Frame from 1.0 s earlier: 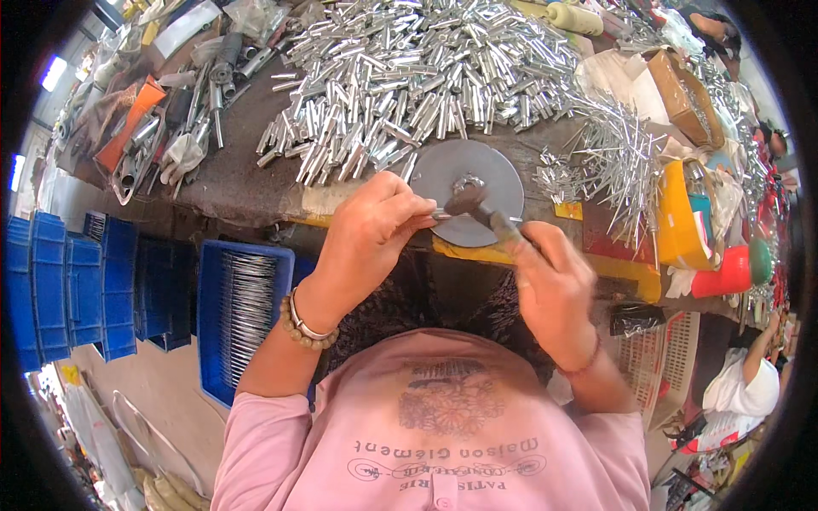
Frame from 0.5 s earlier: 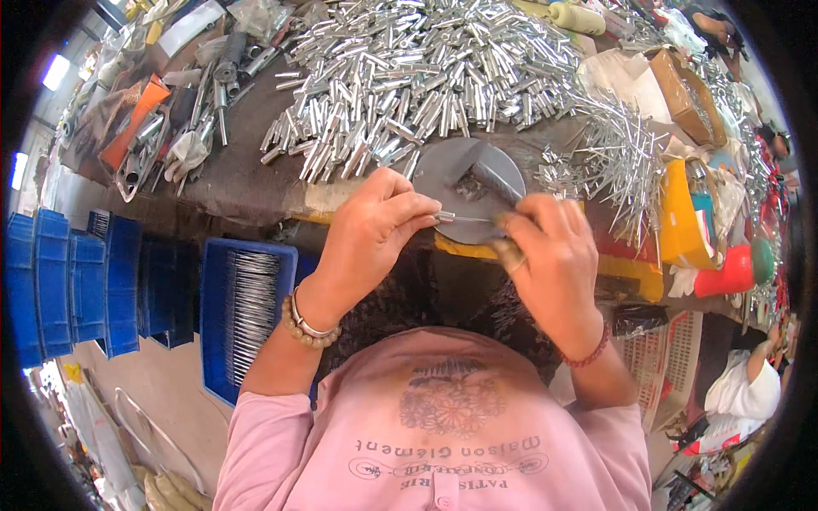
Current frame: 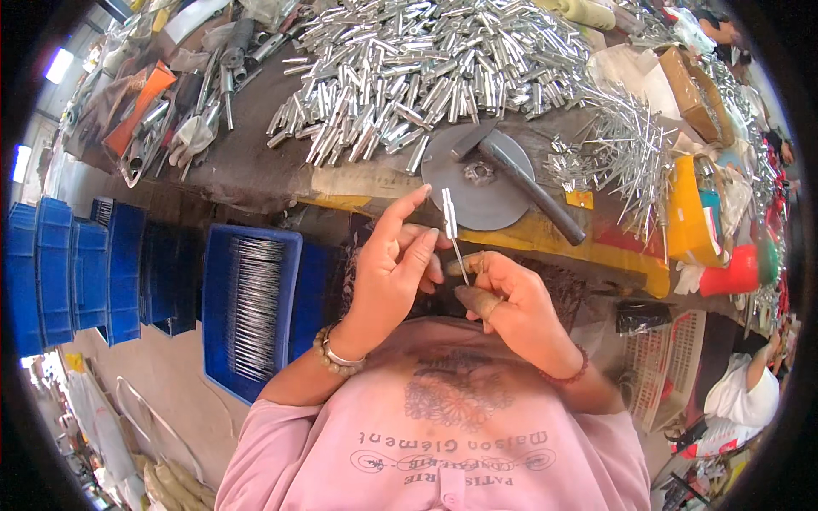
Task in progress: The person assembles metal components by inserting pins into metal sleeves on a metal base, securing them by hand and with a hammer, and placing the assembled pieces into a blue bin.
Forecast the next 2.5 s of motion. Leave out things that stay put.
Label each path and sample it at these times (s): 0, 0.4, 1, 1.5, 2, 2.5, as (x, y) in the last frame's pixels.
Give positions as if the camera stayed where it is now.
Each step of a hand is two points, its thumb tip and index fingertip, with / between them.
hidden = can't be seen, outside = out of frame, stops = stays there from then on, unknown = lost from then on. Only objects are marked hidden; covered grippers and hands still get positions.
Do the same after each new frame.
metal sleeve with pin: (452, 233) (410, 228) (245, 264) hidden hidden hidden
left hand: (431, 234)/(423, 191) (409, 236)/(383, 190) (252, 266)/(240, 265) (241, 256)/(228, 258) (386, 191)/(384, 143) (387, 174)/(400, 136)
right hand: (459, 295)/(457, 275) (451, 296)/(444, 266) (510, 218)/(513, 187) (505, 235)/(504, 207) (479, 246)/(480, 224) (603, 181)/(605, 163)

